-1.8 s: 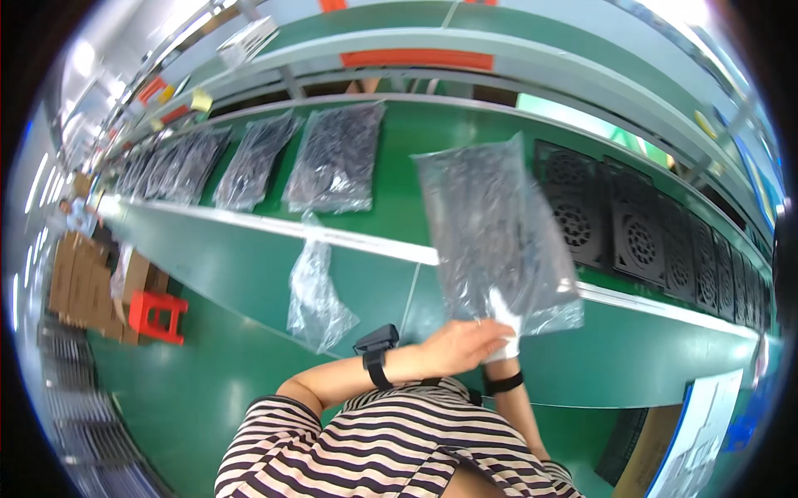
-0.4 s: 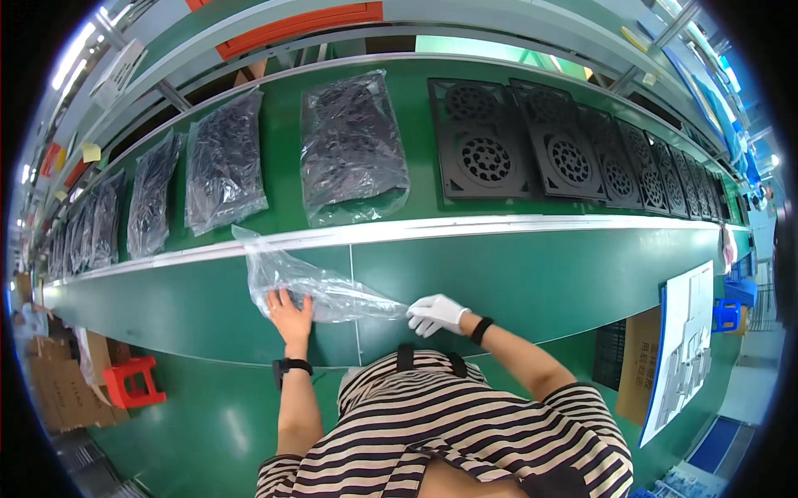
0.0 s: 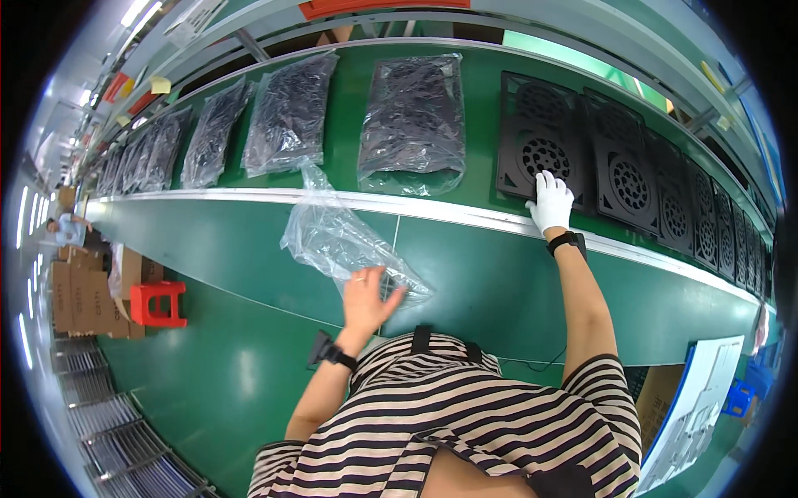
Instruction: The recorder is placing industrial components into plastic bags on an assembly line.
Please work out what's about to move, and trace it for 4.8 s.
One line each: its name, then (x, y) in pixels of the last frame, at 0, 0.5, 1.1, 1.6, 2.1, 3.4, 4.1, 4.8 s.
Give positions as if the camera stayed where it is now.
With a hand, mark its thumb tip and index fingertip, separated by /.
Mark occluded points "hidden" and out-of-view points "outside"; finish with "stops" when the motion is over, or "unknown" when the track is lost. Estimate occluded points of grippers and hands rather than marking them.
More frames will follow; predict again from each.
clear plastic bag: (343, 243) (303, 245) (304, 242) (311, 243) (307, 263) (426, 115) (400, 114) (400, 114)
black panel with two round grilles: (542, 137) (574, 126) (449, 308) (442, 304) (422, 310) (429, 118) (400, 110) (400, 110)
black panel with two round grilles: hidden hidden (623, 165) (623, 165) (623, 165) (623, 165) (624, 163) (620, 138)
left hand: (397, 291)/(382, 268) (343, 293)/(311, 274) (293, 236)/(287, 235) (294, 273)/(291, 276) (330, 222)/(329, 218) (451, 301)/(453, 283) (409, 297)/(404, 301) (420, 322)/(419, 325)
right hand: (533, 202)/(540, 174) (606, 149)/(611, 147) (567, 303)/(556, 297) (508, 297)/(488, 298) (455, 295)/(442, 296) (412, 188)/(421, 163) (619, 227)/(627, 203) (645, 173)/(637, 159)

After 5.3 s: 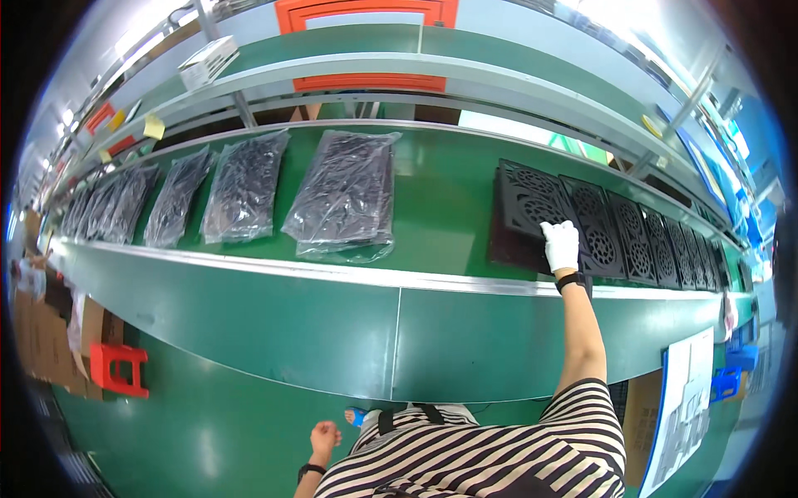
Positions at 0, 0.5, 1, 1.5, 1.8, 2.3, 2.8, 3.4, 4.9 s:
black panel with two round grilles: (539, 205) (537, 217) (541, 180) (321, 327) (237, 399) (250, 360) (250, 483) (114, 378) (91, 225)
left hand: (332, 424)/(334, 425) (337, 445)/(337, 447) (358, 438)/(359, 439) (344, 429)/(354, 432) (341, 457)/(345, 456) (410, 486)/(412, 486) outside outside (87, 402)/(89, 391)
right hand: (550, 234)/(544, 227) (538, 263)/(534, 250) (564, 235)/(559, 214) (408, 311)/(400, 302) (273, 357)/(270, 359) (289, 305)/(286, 309) (240, 444)/(242, 445) (111, 377)/(113, 351) (106, 212)/(104, 211)

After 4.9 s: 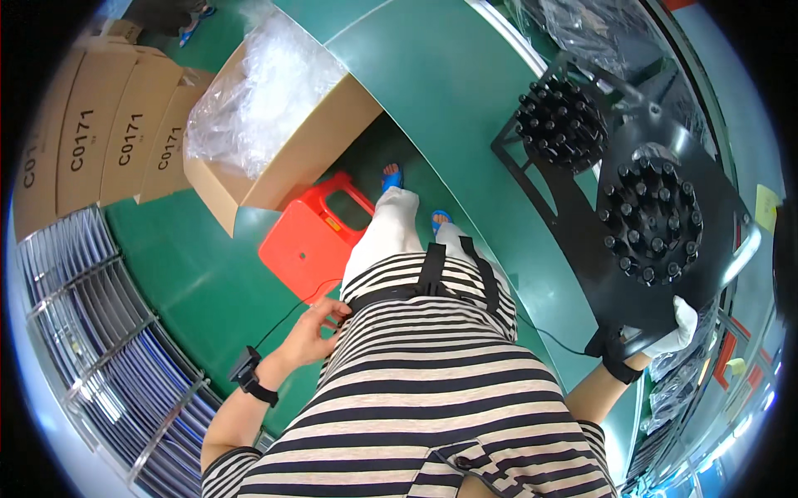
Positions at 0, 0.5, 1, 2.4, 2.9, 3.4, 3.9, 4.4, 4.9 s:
black panel with two round grilles: (623, 193) (567, 128) (592, 80) (403, 36) (368, 3) stops
left hand: (346, 333)/(347, 309) (323, 292)/(327, 273) (303, 333)/(313, 322) (318, 190)/(302, 208) (341, 149)/(335, 159) (417, 176)/(409, 190) (433, 169)/(428, 188) (426, 193)/(419, 202) (434, 173)/(443, 137)
right hand: (674, 313)/(675, 309) (690, 259)/(685, 253) (688, 228)/(684, 225) (460, 116)/(448, 104) (443, 240)/(448, 239) (445, 304)/(448, 295) (440, 268)/(460, 254) (475, 252)/(488, 231) (457, 182)/(469, 167)

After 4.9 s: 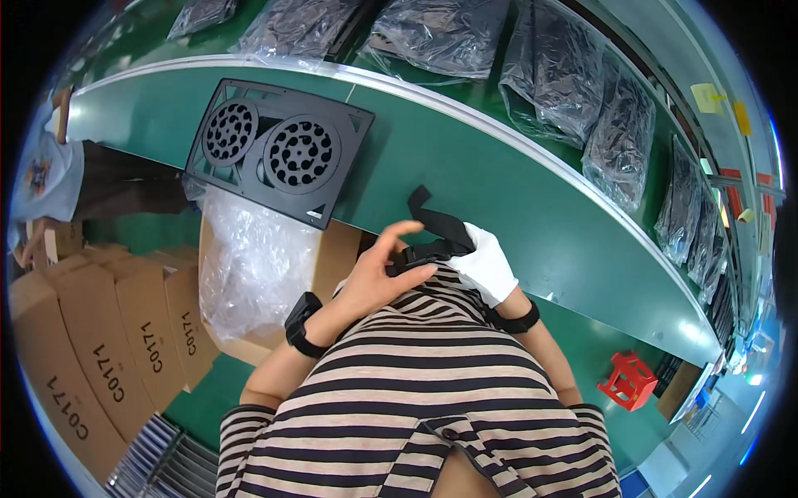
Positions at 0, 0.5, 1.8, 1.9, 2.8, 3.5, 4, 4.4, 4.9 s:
left hand: (429, 271)/(416, 237) (475, 271)/(464, 247) (448, 235)/(444, 231) (447, 234)/(443, 230) (461, 251)/(456, 240) (467, 264)/(464, 235) (471, 270)/(464, 240) (458, 272)/(464, 241) (477, 270)/(467, 236)
right hand: (445, 259)/(444, 240) (507, 238)/(496, 231) (490, 215)/(476, 217) (491, 214)/(477, 216) (496, 226)/(488, 219) (497, 243)/(511, 212) (499, 268)/(511, 226) (470, 274)/(467, 249) (478, 262)/(475, 244)

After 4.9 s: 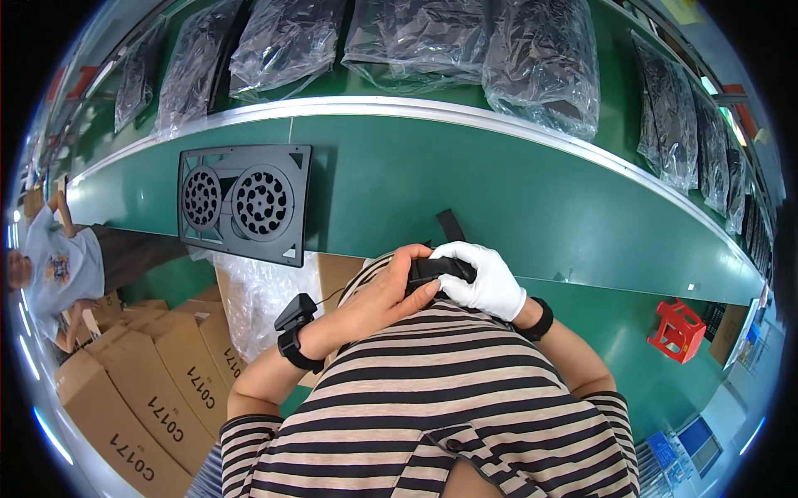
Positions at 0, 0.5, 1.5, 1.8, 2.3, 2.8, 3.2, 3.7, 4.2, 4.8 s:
left hand: (437, 291)/(426, 252) (428, 277)/(412, 248) (423, 333)/(402, 318) (395, 361)/(386, 360) (295, 356)/(288, 343) (290, 361)/(282, 358) (264, 329)/(250, 303) (294, 343)/(289, 322) (318, 339)/(312, 329) (305, 349)/(299, 343)
right hand: (441, 279)/(436, 258) (492, 223)/(490, 219) (417, 301)/(415, 304) (417, 300)/(420, 305) (340, 302)/(344, 298) (288, 290)/(295, 297) (278, 289)/(286, 297) (282, 308)/(296, 313) (300, 345)/(289, 326) (310, 326)/(299, 310)

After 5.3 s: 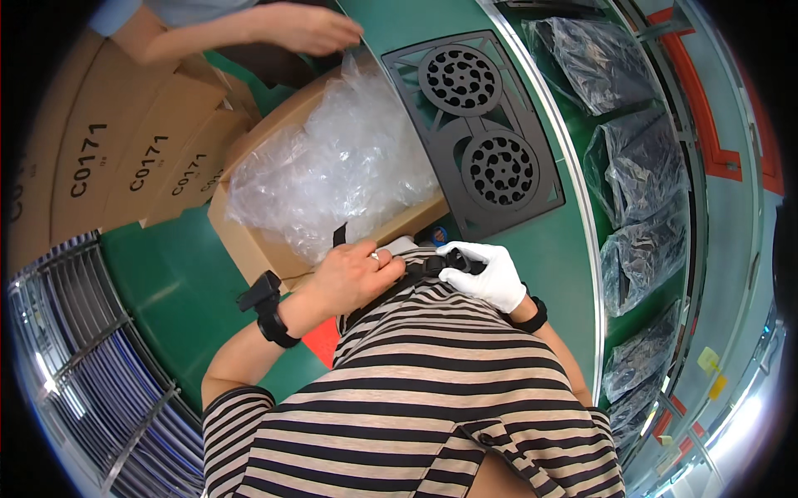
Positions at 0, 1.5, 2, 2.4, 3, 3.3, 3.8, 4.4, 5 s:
left hand: (386, 279)/(391, 269) (334, 310)/(338, 324) (374, 253)/(376, 268) (348, 228)/(355, 243) (338, 213)/(349, 226) (353, 220)/(354, 234) (325, 222)/(351, 225) (320, 254)/(331, 249) (329, 239)/(336, 243)
right hand: (442, 276)/(442, 255) (411, 279)/(406, 254) (429, 236)/(427, 214) (432, 222)/(425, 207) (444, 209)/(431, 211) (441, 208)/(431, 209) (447, 199)/(435, 199) (446, 197)/(434, 200) (451, 190)/(438, 193)

